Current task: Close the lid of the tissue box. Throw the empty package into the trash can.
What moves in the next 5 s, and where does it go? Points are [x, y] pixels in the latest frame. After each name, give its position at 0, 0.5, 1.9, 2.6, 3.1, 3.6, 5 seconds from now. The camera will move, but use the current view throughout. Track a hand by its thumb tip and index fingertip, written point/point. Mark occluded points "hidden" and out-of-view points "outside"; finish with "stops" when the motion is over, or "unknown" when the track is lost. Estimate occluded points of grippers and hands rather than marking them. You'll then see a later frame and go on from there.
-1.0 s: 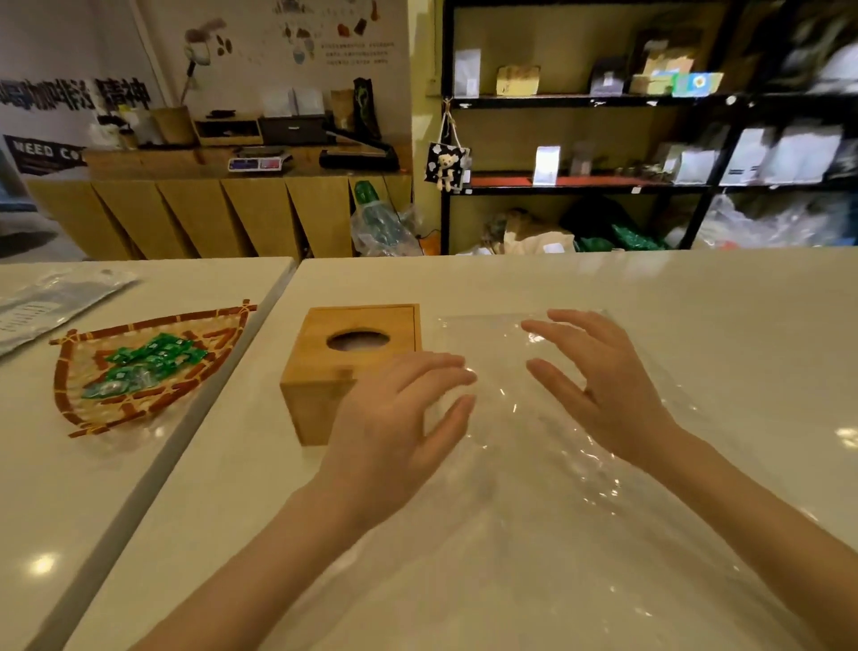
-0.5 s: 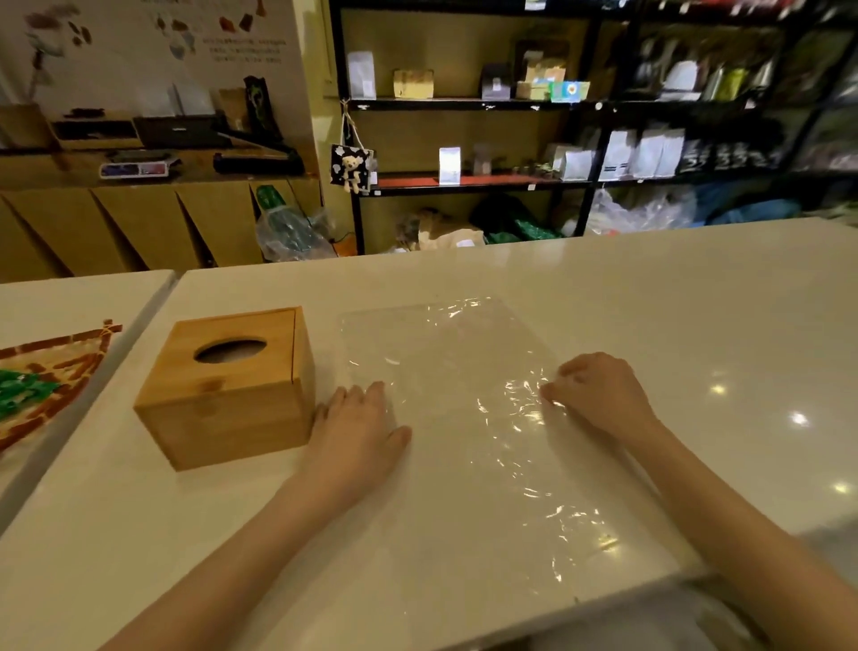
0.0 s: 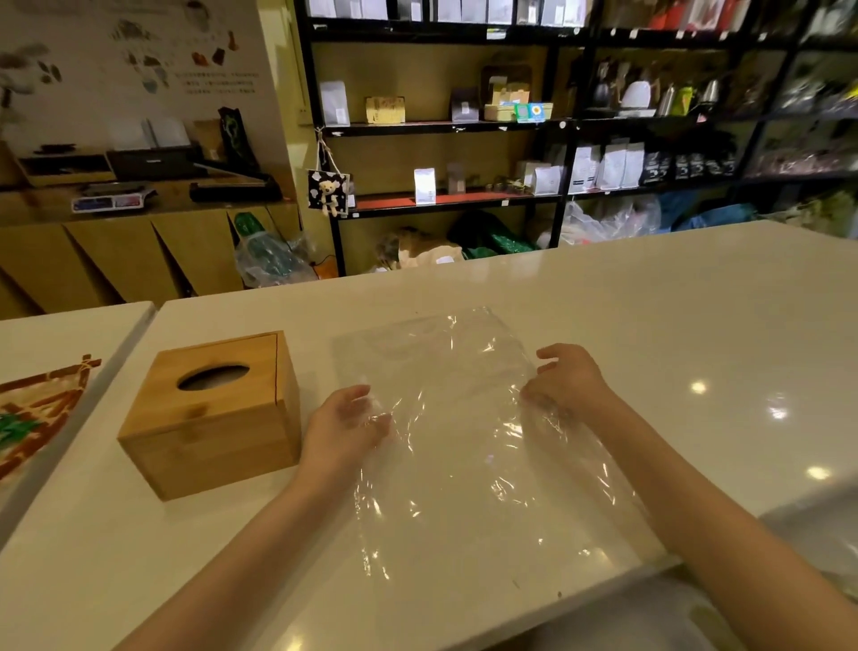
clear empty plastic package: [456, 432] [478, 432] [447, 380] [457, 444] [464, 462] [457, 525] outside
left hand: [389, 418]/[371, 385] [369, 398]/[360, 382] [384, 373]/[385, 345] [356, 365]/[350, 325] [381, 409]/[383, 388] [338, 496]/[333, 486] outside
right hand: [523, 396]/[532, 361] [549, 364]/[560, 327] [499, 327]/[487, 318] [517, 352]/[517, 310] [542, 412]/[534, 384] [561, 387]/[538, 382] outside

